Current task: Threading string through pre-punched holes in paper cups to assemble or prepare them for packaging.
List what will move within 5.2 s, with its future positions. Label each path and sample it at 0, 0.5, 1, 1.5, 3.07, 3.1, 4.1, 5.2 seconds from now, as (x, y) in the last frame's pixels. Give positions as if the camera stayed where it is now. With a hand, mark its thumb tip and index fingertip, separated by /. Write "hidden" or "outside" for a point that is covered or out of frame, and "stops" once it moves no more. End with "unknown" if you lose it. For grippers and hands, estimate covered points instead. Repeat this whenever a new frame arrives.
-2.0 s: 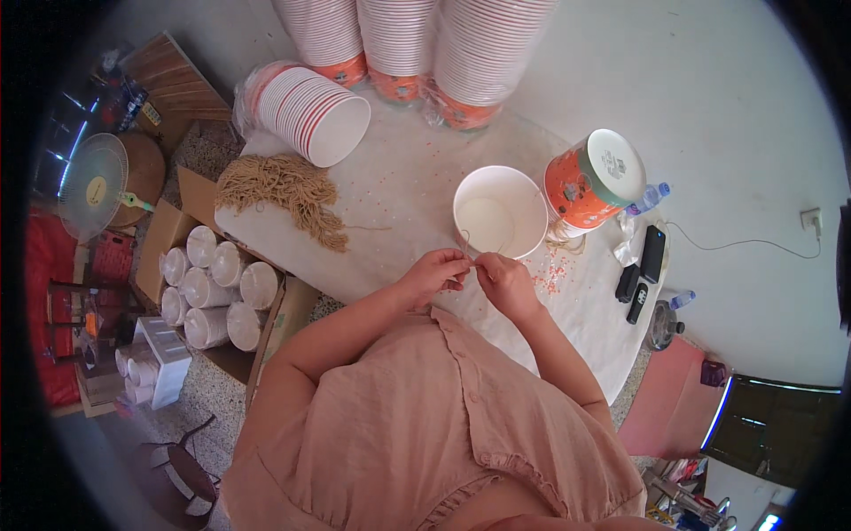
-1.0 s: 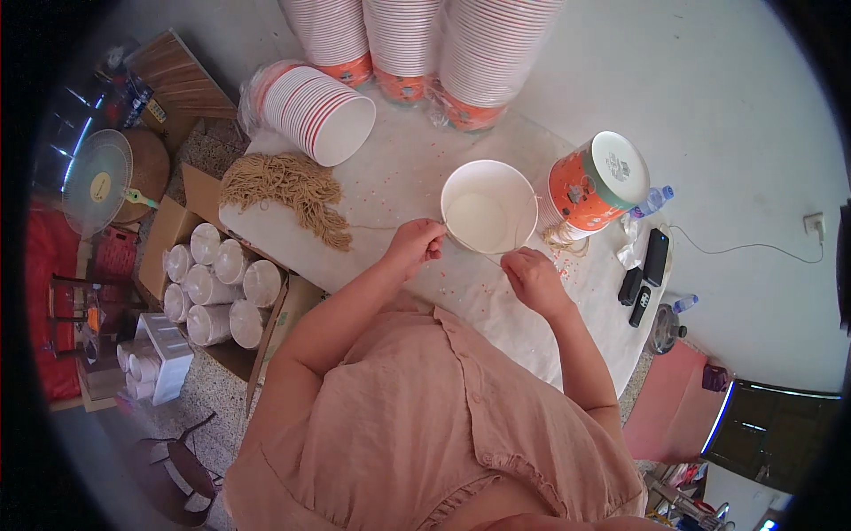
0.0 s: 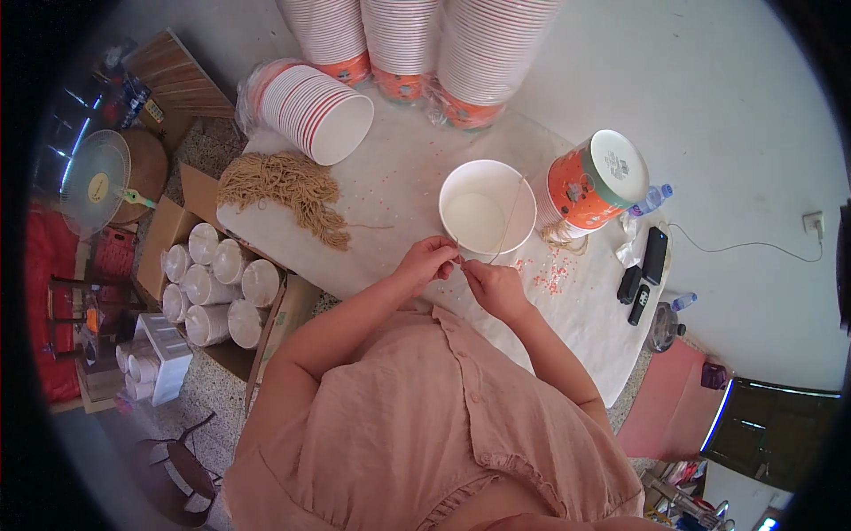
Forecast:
orange paper cup: (487, 207) (486, 209) (487, 206) (493, 208) (480, 250) (482, 255) (618, 152) (594, 171)
left hand: (455, 251)/(458, 252) (459, 255)/(459, 257) (451, 239)/(451, 241) (455, 236)/(455, 238) (450, 225)/(448, 223) (451, 226)/(450, 224) (428, 252)/(431, 247) (431, 258)/(433, 253)
right hand: (469, 274)/(470, 272) (468, 274)/(468, 272) (475, 281)/(477, 280) (474, 282)/(474, 281) (528, 300)/(537, 280) (529, 301)/(538, 281) (687, 149)/(678, 145) (651, 174)/(643, 172)

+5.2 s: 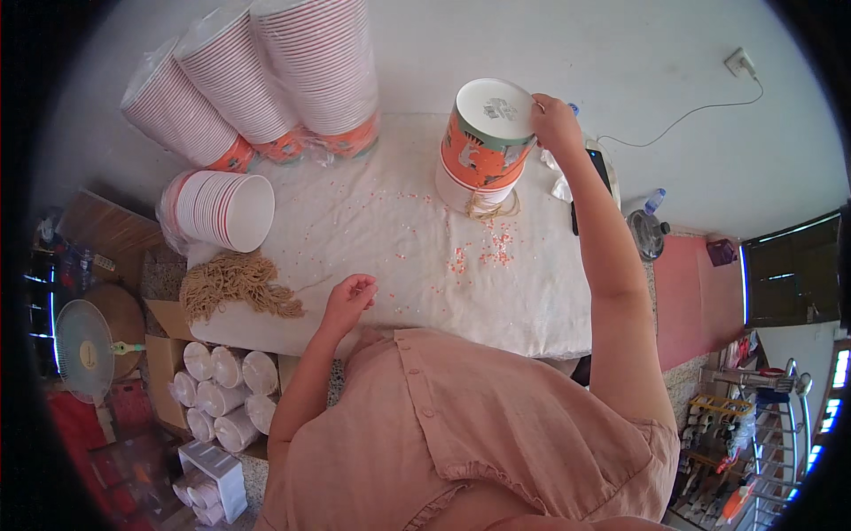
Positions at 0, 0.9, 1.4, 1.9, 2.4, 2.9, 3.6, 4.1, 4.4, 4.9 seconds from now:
orange paper cup: (249, 212) (249, 212) (249, 212) (249, 212) (249, 212) (249, 212) (251, 212) (274, 225) (327, 220) (363, 238)
left hand: (374, 288)/(375, 282) (375, 289)/(376, 284) (376, 290)/(377, 285) (374, 291)/(376, 285) (367, 288)/(369, 284) (302, 253)/(305, 252) (239, 233)/(230, 231) (271, 252)/(261, 252) (292, 252)/(279, 253) (318, 260)/(306, 260)

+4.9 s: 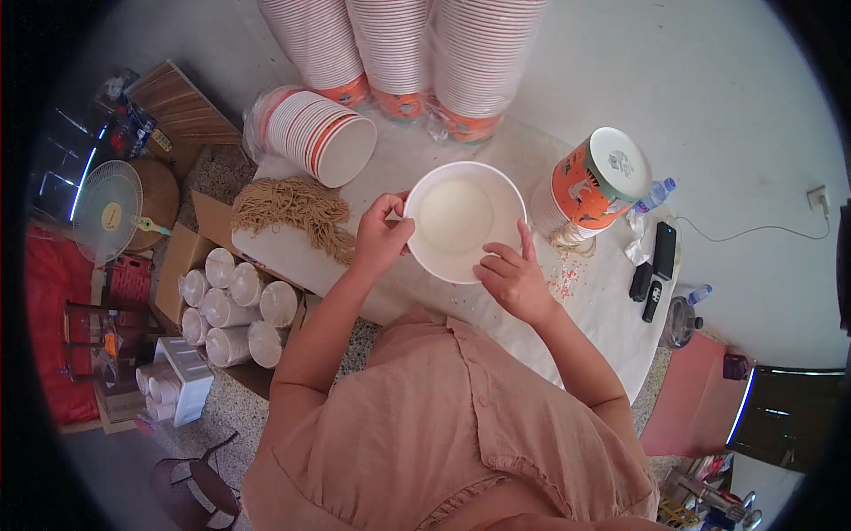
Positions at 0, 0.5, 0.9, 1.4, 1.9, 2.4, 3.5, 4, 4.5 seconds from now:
orange paper cup: (464, 222) (490, 235) (472, 244) (477, 243) (494, 232) (494, 238) (495, 224) stops
piece of twine: (381, 243) (381, 243) (381, 243) (381, 243) (396, 244) (404, 253) (469, 263) (471, 267) (469, 273)
left hand: (412, 223)/(401, 218) (450, 251)/(448, 234) (446, 285)/(433, 261) (451, 289)/(443, 268) (391, 248)/(389, 243) (401, 251)/(400, 249) (460, 259)/(464, 262) (466, 268)/(469, 269) (466, 273)/(471, 274)
right hand: (490, 277)/(484, 271) (485, 292)/(488, 286) (502, 290)/(503, 285) (494, 293)/(491, 285) (492, 274)/(492, 268) (508, 289)/(503, 270) (480, 279)/(480, 259) (480, 272)/(481, 268) (477, 279)/(474, 271)

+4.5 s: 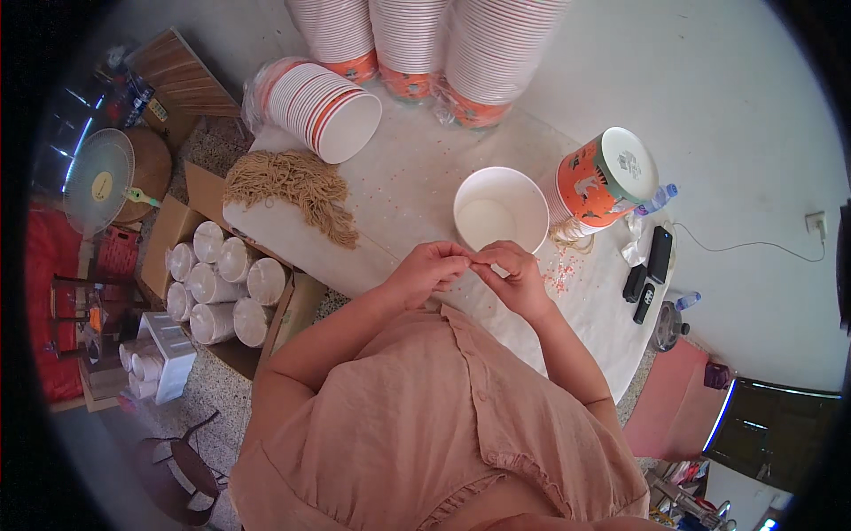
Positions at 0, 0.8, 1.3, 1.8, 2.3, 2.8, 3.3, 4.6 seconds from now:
orange paper cup: (501, 212) (501, 212) (500, 213) (502, 216) (503, 219) (499, 219) (491, 225) (493, 228)
piece of twine: (471, 260) (478, 259) (467, 253) (456, 237) (466, 233) (462, 236) (457, 261) (495, 250)
left hand: (467, 261)/(471, 262) (473, 264)/(474, 259) (460, 257)/(458, 255) (453, 239)/(450, 240) (467, 235)/(465, 233) (464, 238)/(462, 239) (452, 257)/(450, 259) (444, 263)/(442, 261)
right hand: (478, 268)/(476, 259) (482, 252)/(485, 266) (498, 241)/(498, 257) (487, 250)/(489, 245) (492, 248)/(493, 240) (484, 251)/(485, 246) (472, 272)/(472, 263) (559, 242)/(559, 238)

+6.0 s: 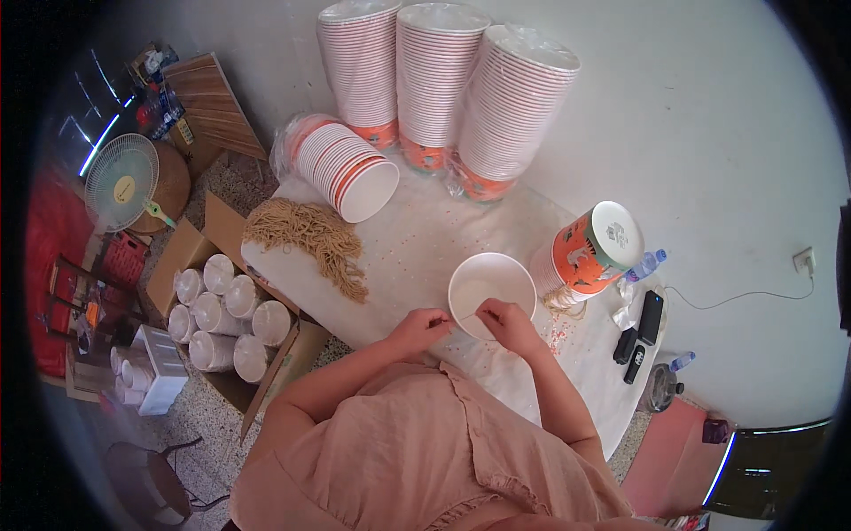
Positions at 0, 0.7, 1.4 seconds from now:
left hand: (451, 326)/(451, 326) (425, 307)/(423, 307) (417, 302)/(415, 303)
right hand: (481, 319)/(481, 316) (519, 312)/(516, 311) (528, 308)/(524, 307)

